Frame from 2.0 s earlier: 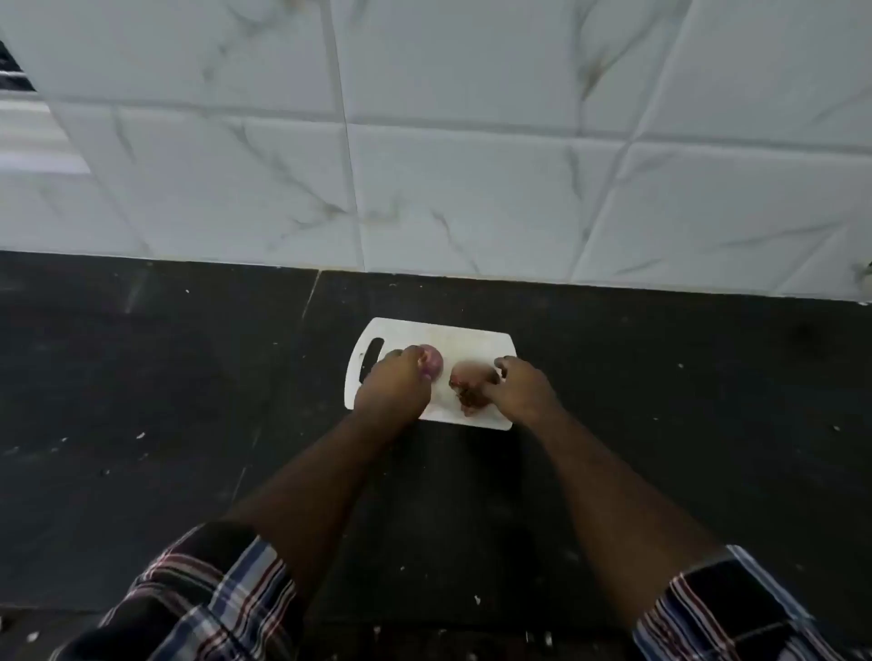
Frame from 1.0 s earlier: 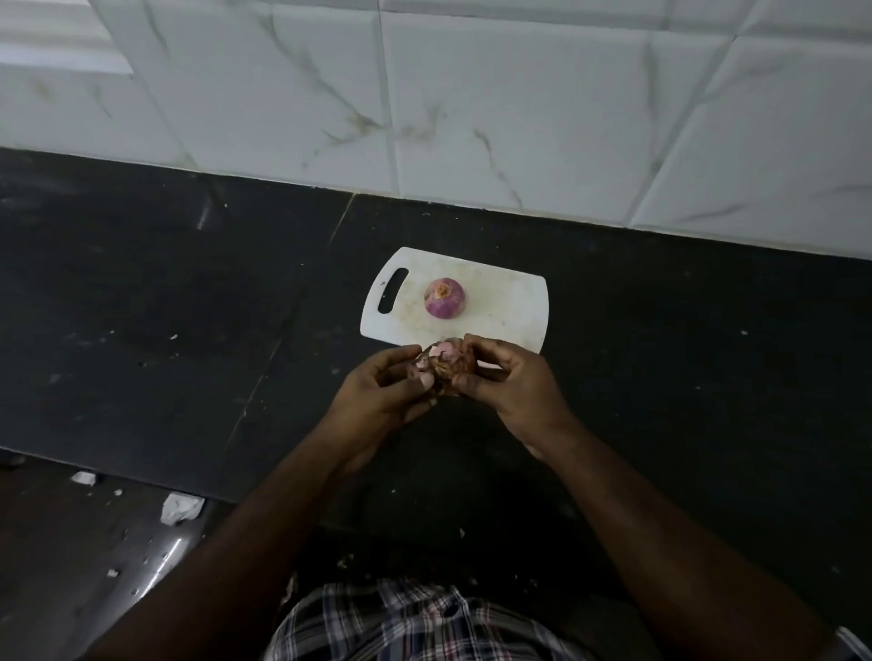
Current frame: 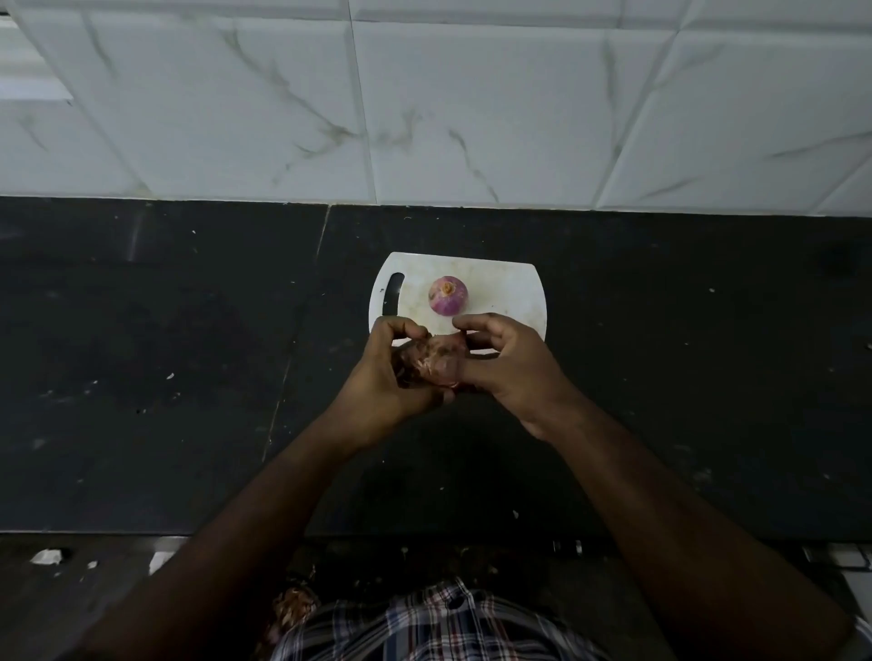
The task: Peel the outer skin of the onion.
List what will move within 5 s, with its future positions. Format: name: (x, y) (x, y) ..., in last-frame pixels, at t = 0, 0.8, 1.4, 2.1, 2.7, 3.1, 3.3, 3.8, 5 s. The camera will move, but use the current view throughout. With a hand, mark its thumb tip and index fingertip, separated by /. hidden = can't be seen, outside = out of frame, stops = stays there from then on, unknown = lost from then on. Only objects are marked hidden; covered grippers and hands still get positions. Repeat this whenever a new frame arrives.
red onion with dry brown skin: (433, 361) (447, 356) (447, 356) (449, 367) (449, 363) (448, 360) (451, 362) (459, 358) (462, 371)
left hand: (447, 398)/(423, 336) (445, 372)/(429, 328) (444, 370)/(429, 328) (431, 366)/(434, 342) (442, 371)/(432, 340) (443, 368)/(427, 337) (452, 372)/(431, 335) (465, 369)/(439, 333) (466, 390)/(455, 342)
right hand: (434, 363)/(453, 322) (471, 339)/(476, 330) (486, 339)/(482, 337) (501, 345)/(490, 320) (478, 348)/(482, 318) (480, 345)/(490, 319) (482, 349)/(488, 327) (491, 351)/(502, 328) (486, 357)/(483, 355)

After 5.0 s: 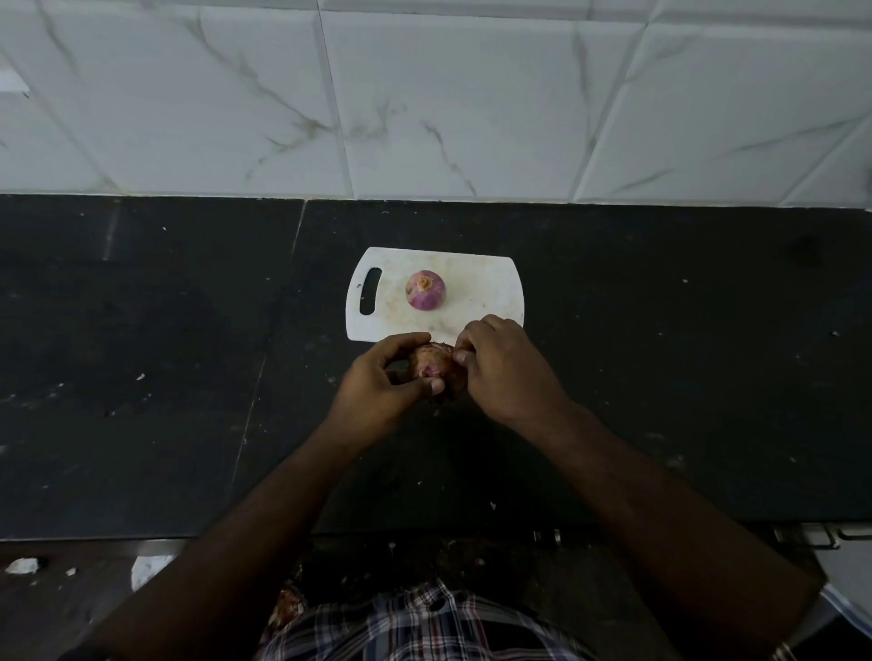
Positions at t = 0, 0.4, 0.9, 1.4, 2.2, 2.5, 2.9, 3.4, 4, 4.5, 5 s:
red onion with dry brown skin: (436, 365) (436, 370) (434, 369) (437, 376) (434, 372) (437, 376) (433, 376) (416, 379) (415, 379) (420, 375) (420, 356)
left hand: (440, 384)/(429, 337) (440, 395)/(435, 338) (440, 393)/(438, 337) (427, 400)/(428, 349) (418, 381)/(417, 360) (413, 385)/(420, 364) (409, 383)/(421, 365) (392, 373)/(408, 361) (401, 361)/(414, 367) (403, 359)/(416, 366) (404, 347)/(408, 349)
right hand: (460, 351)/(457, 349) (460, 362)/(452, 339) (454, 355)/(455, 335) (462, 351)/(466, 327) (456, 358)/(459, 328) (467, 350)/(470, 327) (473, 343)/(477, 324) (487, 354)/(481, 341) (428, 385)/(425, 345) (440, 374)/(437, 348) (460, 346)/(459, 329)

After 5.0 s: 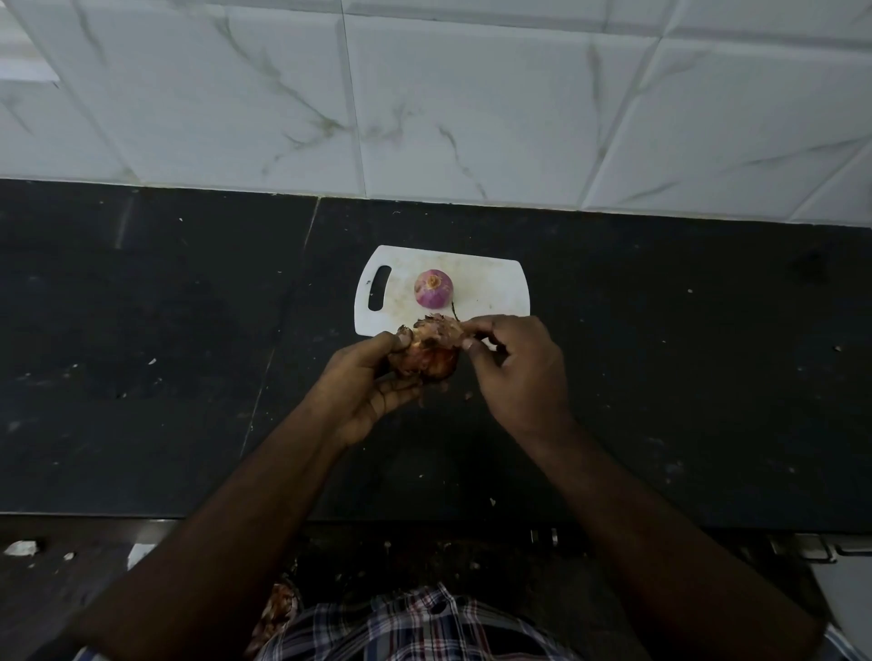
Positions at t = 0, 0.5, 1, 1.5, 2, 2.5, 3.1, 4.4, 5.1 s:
red onion with dry brown skin: (428, 350) (427, 351) (426, 349) (415, 338) (408, 342) (410, 352) (420, 364) (422, 369) (434, 353)
clump of dry brown onion skin: hidden hidden hidden (464, 357) (470, 374) (449, 398) stops
left hand: (412, 340)/(416, 343) (415, 342)/(420, 345) (412, 340)/(420, 345) (393, 330)/(409, 340) (386, 336)/(405, 346) (392, 341)/(410, 350) (405, 347)/(417, 351) (406, 359)/(419, 352) (416, 349)/(423, 346)
right hand: (467, 341)/(467, 325) (446, 354)/(454, 322) (446, 363)/(451, 346) (487, 373)/(485, 360) (481, 362)/(476, 347) (458, 355)/(460, 317) (439, 336)/(436, 318) (479, 361)/(466, 353) (423, 360)/(449, 311)

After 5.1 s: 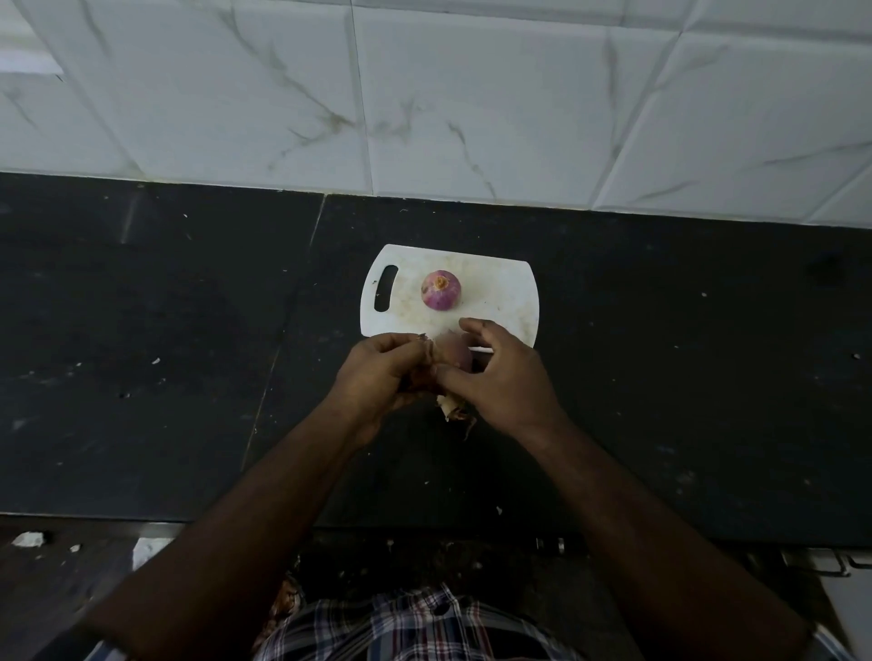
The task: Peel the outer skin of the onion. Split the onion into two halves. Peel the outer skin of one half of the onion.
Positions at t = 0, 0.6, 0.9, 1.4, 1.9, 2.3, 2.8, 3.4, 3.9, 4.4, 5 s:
red onion with dry brown skin: (441, 358) (449, 363) (453, 364) (496, 361) (522, 366) (533, 372) (504, 355) (444, 346) (437, 340) (443, 337) (442, 346)
small pale onion half: hidden hidden hidden (407, 341) (472, 315) (491, 306) (478, 288) stops
left hand: (424, 354)/(431, 351) (440, 377)/(441, 343) (439, 376)/(441, 344) (408, 333)/(421, 341) (475, 325)/(465, 299) (490, 305)/(484, 281) (478, 323)/(492, 369) (431, 364)/(432, 324) (442, 362)/(433, 317) (450, 365)/(440, 316) (450, 376)/(445, 327)
right hand: (430, 367)/(458, 316) (441, 356)/(450, 343) (444, 356)/(444, 346) (506, 349)/(487, 333) (535, 350)/(529, 349) (550, 363)/(543, 354) (516, 358)/(504, 326) (464, 338)/(469, 319) (461, 336)/(462, 317) (460, 336)/(462, 317) (468, 336)/(465, 339)

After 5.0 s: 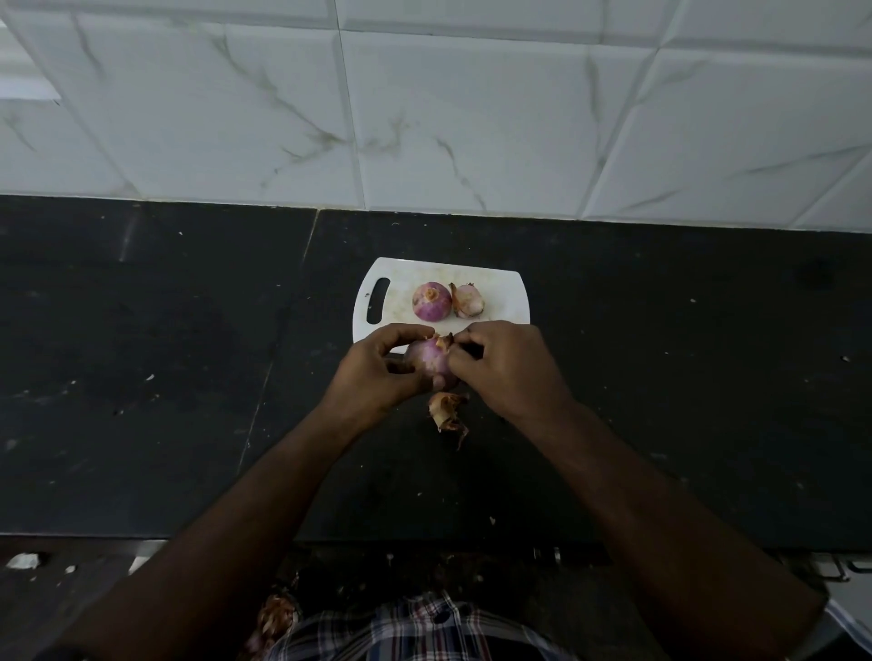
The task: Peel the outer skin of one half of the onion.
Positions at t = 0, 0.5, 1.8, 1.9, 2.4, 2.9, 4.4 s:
red onion with dry brown skin: (431, 357) (432, 355) (401, 349) (402, 350) (404, 349) (411, 354) (422, 359)
left hand: (439, 386)/(433, 338) (437, 384)/(431, 331) (393, 329)/(412, 339) (398, 324)/(421, 338) (412, 317)/(421, 336) (418, 319)/(427, 337) (415, 362)/(428, 337)
right hand: (456, 346)/(453, 350) (459, 341)/(452, 341) (481, 357)/(464, 333) (433, 358)/(432, 325) (423, 358)/(423, 339) (428, 365)/(435, 361) (451, 364)/(452, 358)

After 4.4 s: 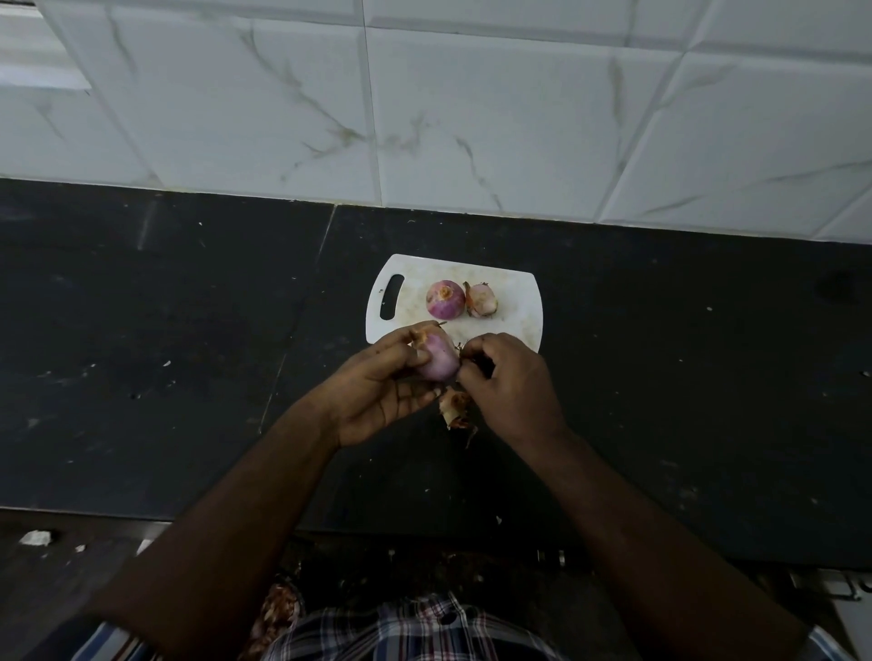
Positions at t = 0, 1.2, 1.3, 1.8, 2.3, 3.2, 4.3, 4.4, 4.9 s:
left hand: (429, 358)/(443, 334) (451, 395)/(445, 335) (451, 398)/(445, 336) (447, 404)/(445, 340) (442, 405)/(453, 346) (430, 384)/(434, 352) (442, 387)/(442, 338) (443, 386)/(443, 339) (440, 396)/(442, 325)
right hand: (464, 362)/(465, 357) (440, 363)/(428, 346) (447, 355)/(438, 348) (454, 366)/(434, 344) (461, 361)/(455, 358) (456, 367)/(450, 333) (422, 351)/(434, 329) (424, 351)/(433, 329) (445, 347)/(445, 320)

